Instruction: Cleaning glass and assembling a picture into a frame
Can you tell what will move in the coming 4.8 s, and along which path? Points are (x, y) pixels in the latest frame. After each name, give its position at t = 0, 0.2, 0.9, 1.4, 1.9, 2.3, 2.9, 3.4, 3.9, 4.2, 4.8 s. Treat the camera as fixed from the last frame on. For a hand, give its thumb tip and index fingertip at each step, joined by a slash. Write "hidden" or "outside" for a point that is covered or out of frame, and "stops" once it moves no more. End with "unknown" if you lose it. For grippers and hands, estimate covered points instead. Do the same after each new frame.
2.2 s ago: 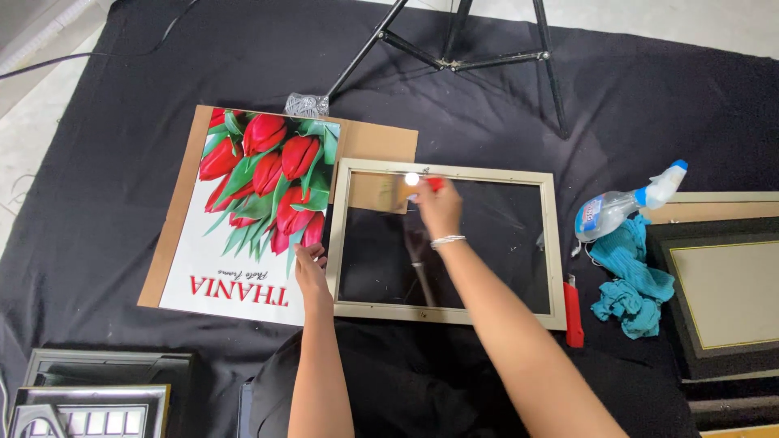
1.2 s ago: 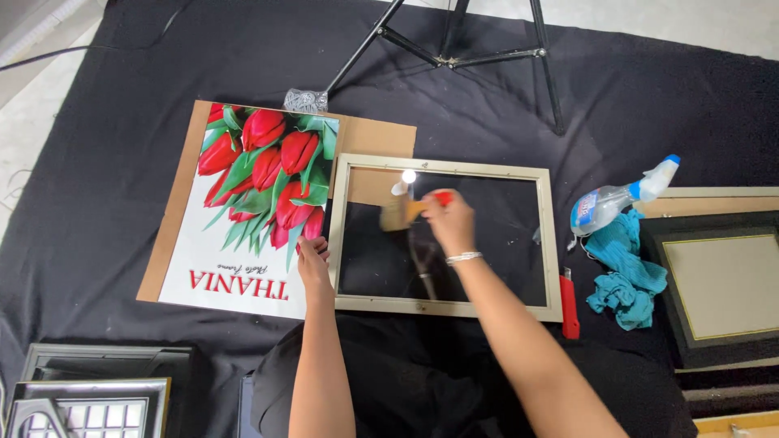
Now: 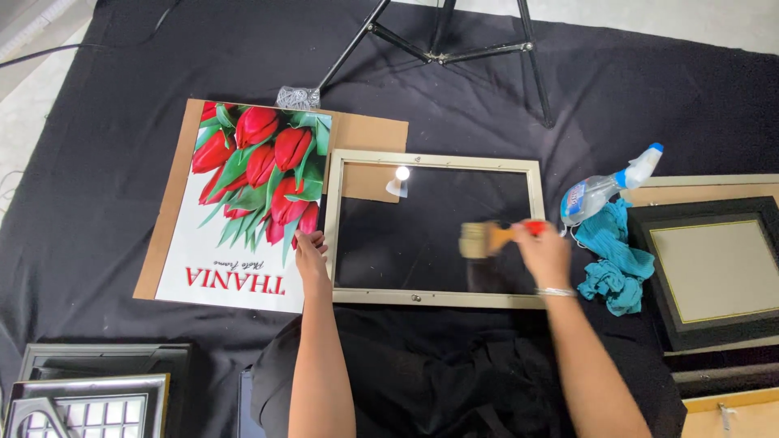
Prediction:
paintbrush with red-tipped wooden handle: (499, 236) (558, 229) (471, 252) (398, 260) (460, 270) (559, 258) (546, 267) (529, 187) (504, 256) (498, 202) (461, 258)
right hand: (516, 228)/(526, 230) (556, 230)/(561, 229) (488, 245)/(495, 244) (410, 256)/(414, 251) (474, 263)/(480, 261) (570, 262)/(574, 256) (563, 259)/(559, 249) (533, 176)/(534, 167) (517, 242)/(513, 232) (501, 190)/(503, 183) (467, 244)/(463, 237)

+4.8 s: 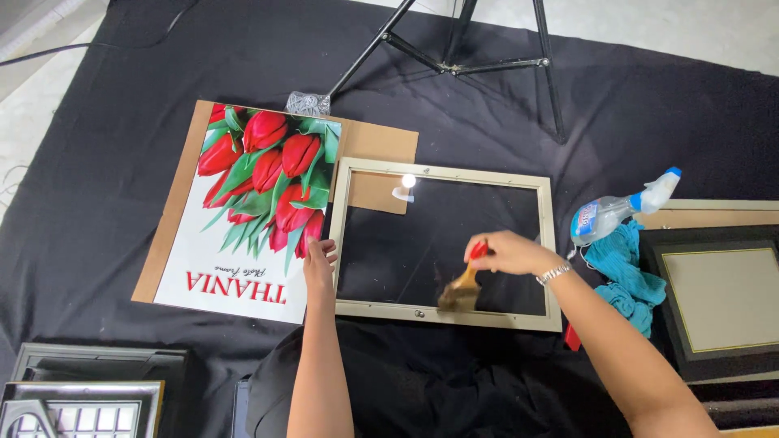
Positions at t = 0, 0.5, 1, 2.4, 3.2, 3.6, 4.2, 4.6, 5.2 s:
paintbrush with red-tipped wooden handle: (466, 280) (457, 154) (409, 219) (351, 249) (372, 134) (482, 194) (423, 184) (343, 161) (373, 216)
right hand: (473, 266)/(469, 258) (462, 158)/(465, 151) (412, 207)/(416, 198) (351, 233)/(365, 229) (377, 144)/(379, 135) (485, 206)/(487, 197) (418, 198)/(420, 190) (354, 167)/(352, 160) (385, 212)/(386, 212)

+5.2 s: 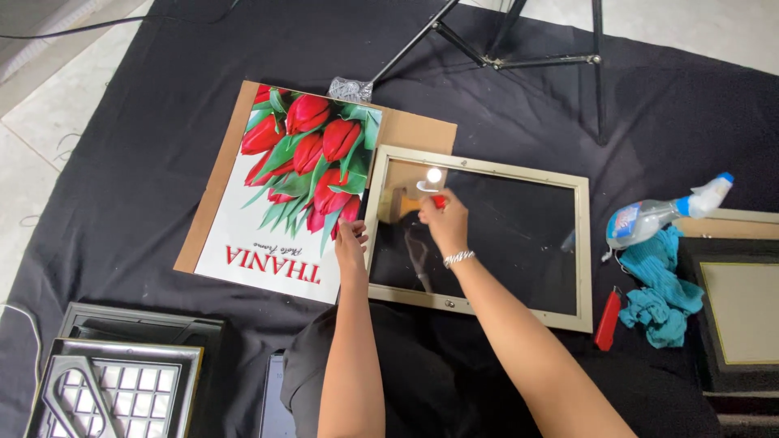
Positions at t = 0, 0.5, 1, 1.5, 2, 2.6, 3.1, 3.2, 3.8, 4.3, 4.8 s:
paintbrush with red-tipped wooden handle: (411, 204) (436, 279) (644, 303) (621, 312) (675, 300) (619, 299) (639, 312) stops
clear spray bottle with blue and white nozzle: (657, 215) (657, 215) (657, 215) (657, 215) (657, 215) (657, 215) (660, 220) (652, 220) (638, 314) (546, 341) (542, 343)
left hand: (346, 221)/(363, 221) (339, 224)/(358, 229) (353, 232)/(369, 238) (404, 262)/(401, 265) (494, 315)/(484, 310) (482, 331)/(487, 310) (487, 328)/(491, 308) (490, 327)/(492, 306) (500, 319)/(494, 304) (472, 314)/(468, 307) (452, 300)/(456, 296)
right hand: (422, 202)/(423, 202) (444, 265)/(446, 264) (626, 289)/(635, 295) (614, 294)/(619, 289) (647, 299)/(641, 288) (596, 324)/(591, 311) (657, 206)/(700, 200) (647, 202)/(685, 197) (652, 262)/(680, 252) (536, 285)/(534, 293) (529, 286)/(540, 275)

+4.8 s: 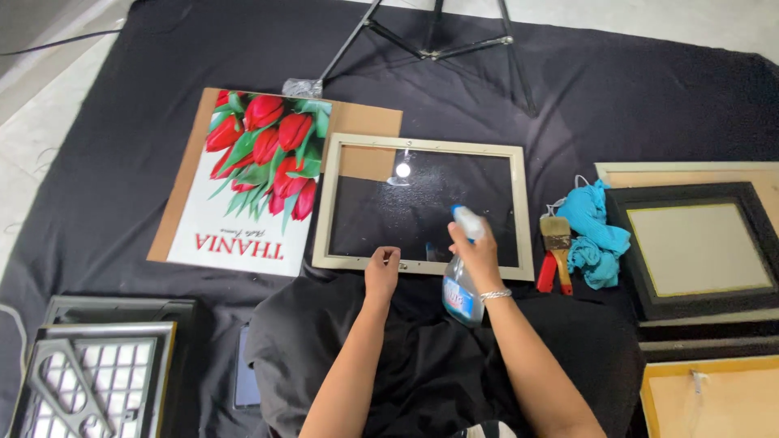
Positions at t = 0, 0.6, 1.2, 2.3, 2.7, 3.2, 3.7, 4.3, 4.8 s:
clear spray bottle with blue and white nozzle: (465, 273) (565, 165) stops
turquoise cleaning cloth: (592, 218) (592, 218) (578, 213) (490, 240) (483, 244) (483, 244) (483, 244) (483, 244) (472, 240)
left hand: (394, 253)/(399, 252) (404, 250)/(406, 253) (406, 255)/(408, 257) (405, 261)/(406, 261) (380, 277)/(386, 272) (429, 315)/(427, 310) (447, 315)/(425, 304) (430, 336)/(405, 341) (419, 318)/(408, 302)
right hand: (450, 226)/(462, 220) (561, 154)/(591, 140) (578, 237)/(595, 225) (515, 229)/(521, 224) (455, 281)/(456, 275) (455, 293)/(451, 288) (452, 307)/(444, 304) (425, 341)/(425, 341) (462, 251)/(464, 241)

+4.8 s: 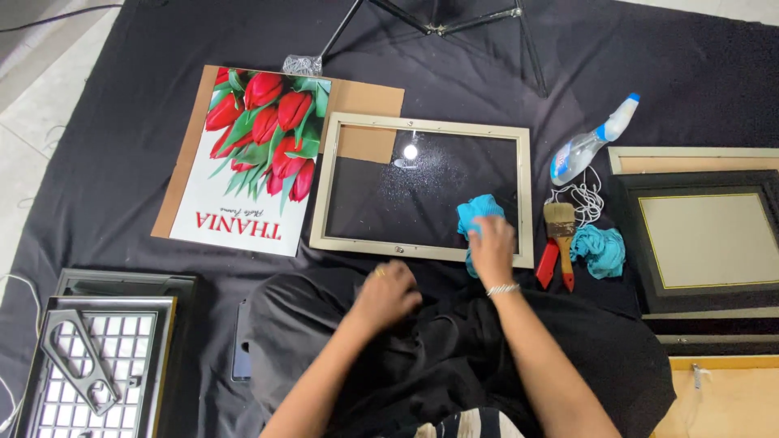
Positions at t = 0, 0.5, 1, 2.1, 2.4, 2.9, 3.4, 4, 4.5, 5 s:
turquoise cleaning cloth: (478, 221) (422, 217) (355, 215) (371, 221) (354, 209) (503, 241) (501, 231) (390, 220) (426, 218) (512, 237)
left hand: (421, 298)/(410, 282) (325, 234)/(315, 229) (320, 235)/(310, 226) (321, 232)/(315, 228) (316, 230)/(311, 221) stops
right hand: (468, 232)/(471, 222) (424, 217)/(427, 198) (338, 217)/(334, 214) (349, 224)/(344, 222) (350, 219)/(349, 226) (500, 248)/(497, 236) (498, 234)/(495, 221) (361, 231)/(359, 215) (422, 225)/(412, 212) (516, 234)/(516, 217)

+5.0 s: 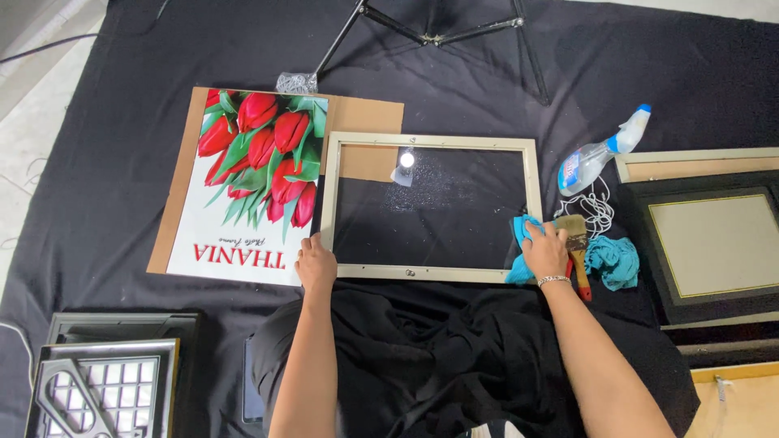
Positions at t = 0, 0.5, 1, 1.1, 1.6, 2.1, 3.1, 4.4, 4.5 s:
turquoise cleaning cloth: (525, 245) (436, 230) (380, 222) (410, 223) (490, 225) (359, 213) (417, 203) (380, 189) (368, 191)
right hand: (527, 240)/(527, 223) (410, 228)/(409, 211) (370, 227)/(361, 212) (403, 222)/(396, 205) (477, 209)/(488, 193) (338, 214)/(326, 197) (395, 199)/(391, 175) (356, 188)/(355, 166) (342, 189)/(335, 170)

